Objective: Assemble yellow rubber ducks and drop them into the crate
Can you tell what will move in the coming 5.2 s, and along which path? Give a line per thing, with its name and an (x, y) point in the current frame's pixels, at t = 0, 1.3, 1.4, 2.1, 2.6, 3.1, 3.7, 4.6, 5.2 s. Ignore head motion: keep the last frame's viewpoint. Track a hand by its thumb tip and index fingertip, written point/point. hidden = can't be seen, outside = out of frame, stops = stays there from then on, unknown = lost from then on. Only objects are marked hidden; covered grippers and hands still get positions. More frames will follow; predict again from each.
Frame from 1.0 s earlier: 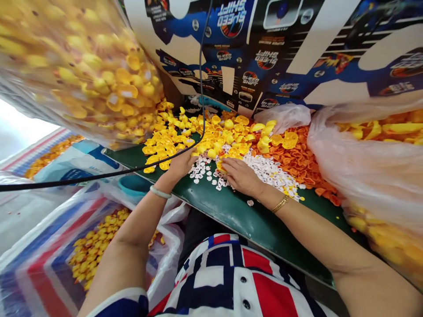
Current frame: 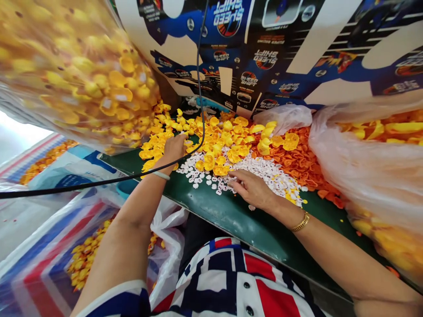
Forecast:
yellow duck half with white label: hidden (240, 204) (240, 207) (249, 238) (233, 220) (235, 218) (237, 223) (240, 215) (239, 238)
small orange duck beak: hidden hidden hidden (260, 222) (242, 214) (243, 213) (247, 215) (253, 211) (253, 233)
left hand: (186, 144)/(188, 138) (251, 202)/(246, 191) (249, 202)/(244, 193) (264, 225)/(261, 226) (245, 217)/(239, 208) (247, 218)/(241, 209) (247, 212)/(243, 209) (240, 200)/(246, 201) (244, 224)/(252, 217)
right hand: (230, 182)/(226, 176) (309, 185)/(301, 179) (307, 185)/(299, 182) (272, 241)/(257, 229) (258, 209)/(253, 209) (250, 213)/(249, 214) (247, 222)/(247, 204) (248, 218)/(247, 205) (254, 240)/(246, 216)

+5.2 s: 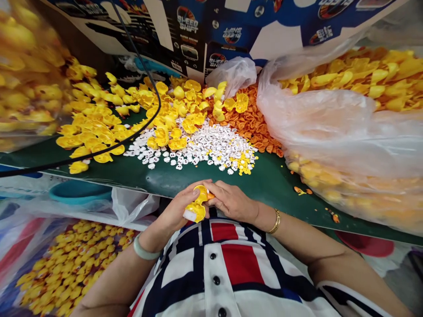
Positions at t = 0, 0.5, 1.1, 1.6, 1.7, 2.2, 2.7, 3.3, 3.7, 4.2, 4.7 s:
yellow duck half with white label: (198, 204) (203, 175) (206, 167) (200, 162) (196, 162) (194, 165) (193, 166) (186, 167) (187, 168) (194, 172) (193, 178)
plain yellow duck half: (218, 107) (218, 107) (218, 107) (218, 107) (218, 107) (218, 107) (218, 100) (218, 145) (226, 132) (206, 158) (197, 172)
small orange duck beak: (210, 195) (213, 164) (213, 156) (207, 151) hidden hidden hidden hidden hidden hidden hidden
left hand: (199, 190)/(210, 182) (204, 161)/(211, 156) (203, 149)/(207, 151) (194, 147)/(200, 147) (190, 146)/(195, 145) (189, 148)/(195, 147) (186, 150)/(192, 148) (178, 149)/(187, 149) (175, 148)/(193, 153) (178, 149)/(201, 153) (177, 151)/(199, 153)
right hand: (212, 202)/(203, 183) (242, 177)/(241, 176) (213, 183)/(210, 181) (214, 164)/(216, 165) (230, 141)/(229, 145) (243, 122)/(243, 122) (214, 114)/(215, 102) (220, 142)/(216, 124) (224, 135)/(217, 127) (205, 173)/(196, 153) (198, 181)/(187, 173)

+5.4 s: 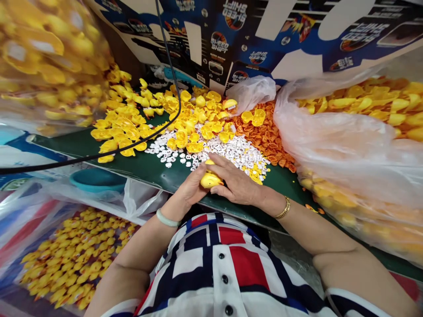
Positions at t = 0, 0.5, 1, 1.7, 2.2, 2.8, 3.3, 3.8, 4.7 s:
yellow duck half with white label: (210, 181) (217, 177) (212, 169) (212, 174) (211, 176) (207, 174) (213, 188) (57, 240) hidden
plain yellow duck half: (211, 178) (217, 174) (213, 168) (214, 174) (213, 176) (209, 174) (214, 188) (57, 240) hidden
small orange duck beak: hidden (224, 172) (206, 157) hidden hidden hidden hidden hidden hidden
left hand: (207, 161)/(217, 160) (218, 185)/(216, 163) (212, 171)/(206, 155) (210, 155)/(209, 157) (210, 155)/(209, 158) (201, 156)/(201, 156) (208, 171)/(211, 177) (77, 222)/(76, 213) (214, 178)/(210, 161)
right hand: (210, 192)/(205, 162) (215, 181)/(214, 169) (213, 181)/(217, 169) (210, 186)/(215, 166) (205, 199)/(213, 169) (209, 191)/(209, 166) (202, 201)/(208, 179) (210, 145)/(211, 138) (215, 173)/(206, 171)

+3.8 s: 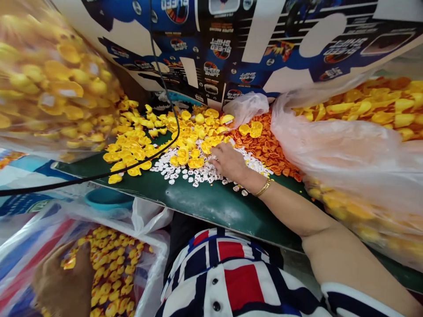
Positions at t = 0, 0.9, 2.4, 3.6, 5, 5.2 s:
yellow duck half with white label: hidden (210, 190) (224, 227) (217, 206) (218, 206) (216, 210)
small orange duck beak: hidden hidden (236, 210) (224, 197) (226, 197) (226, 201)
left hand: (89, 242)/(88, 233) (215, 194)/(210, 177) (236, 213)/(235, 214) (227, 200)/(226, 192) (219, 192)/(226, 192) (219, 193)/(223, 195)
right hand: (211, 161)/(211, 154) (214, 190)/(207, 187) (244, 224)/(234, 218) (228, 196)/(228, 197) (225, 206)/(223, 193) (226, 207)/(220, 191)

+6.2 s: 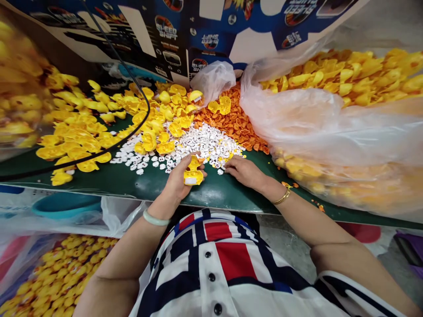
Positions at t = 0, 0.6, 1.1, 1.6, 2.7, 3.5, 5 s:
yellow duck half with white label: (193, 172) (192, 170) (193, 168) (194, 171) (189, 166) (178, 162) (185, 162)
plain yellow duck half: (221, 106) (221, 106) (221, 106) (221, 106) (221, 106) (201, 180) (186, 156)
small orange duck beak: (201, 161) (199, 158) (197, 157) (198, 161) (196, 154) (182, 150) hidden
left hand: (193, 155)/(200, 153) (189, 154)/(196, 153) (190, 152)/(194, 151) (192, 153)/(195, 156) (187, 151)/(195, 152) (170, 147)/(179, 146) (170, 139)/(194, 141)
right hand: (226, 169)/(224, 171) (230, 174)/(228, 174) (220, 167)/(220, 168) (206, 185)/(202, 182) (212, 144)/(206, 142) (203, 177)/(204, 186) (186, 171)/(178, 153)

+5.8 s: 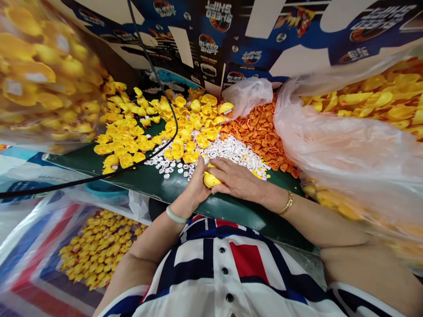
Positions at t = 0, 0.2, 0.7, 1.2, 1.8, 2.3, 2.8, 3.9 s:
yellow duck half with white label: (210, 180) (213, 182) (216, 177) (209, 167) (209, 176) (169, 207) hidden hidden
plain yellow duck half: (211, 178) (213, 180) (216, 175) (209, 167) (210, 176) (169, 207) hidden hidden
yellow duck half with white label: (225, 108) (225, 108) (225, 108) (225, 108) (225, 108) (225, 108) (221, 105) (189, 192)
small orange duck beak: hidden hidden (224, 174) (205, 157) hidden hidden hidden hidden
left hand: (203, 155)/(223, 162) (212, 158)/(220, 161) (220, 185)/(216, 165) (208, 167)/(203, 153) (207, 155)/(210, 161) (167, 190)/(168, 192) (126, 212)/(122, 208) (190, 186)/(192, 175)
right hand: (212, 191)/(207, 172) (210, 192)/(205, 167) (217, 183)/(214, 170) (210, 181)/(214, 169) (204, 189)/(212, 168) (197, 202)/(194, 190) (225, 111)/(219, 102) (219, 154)/(215, 156)

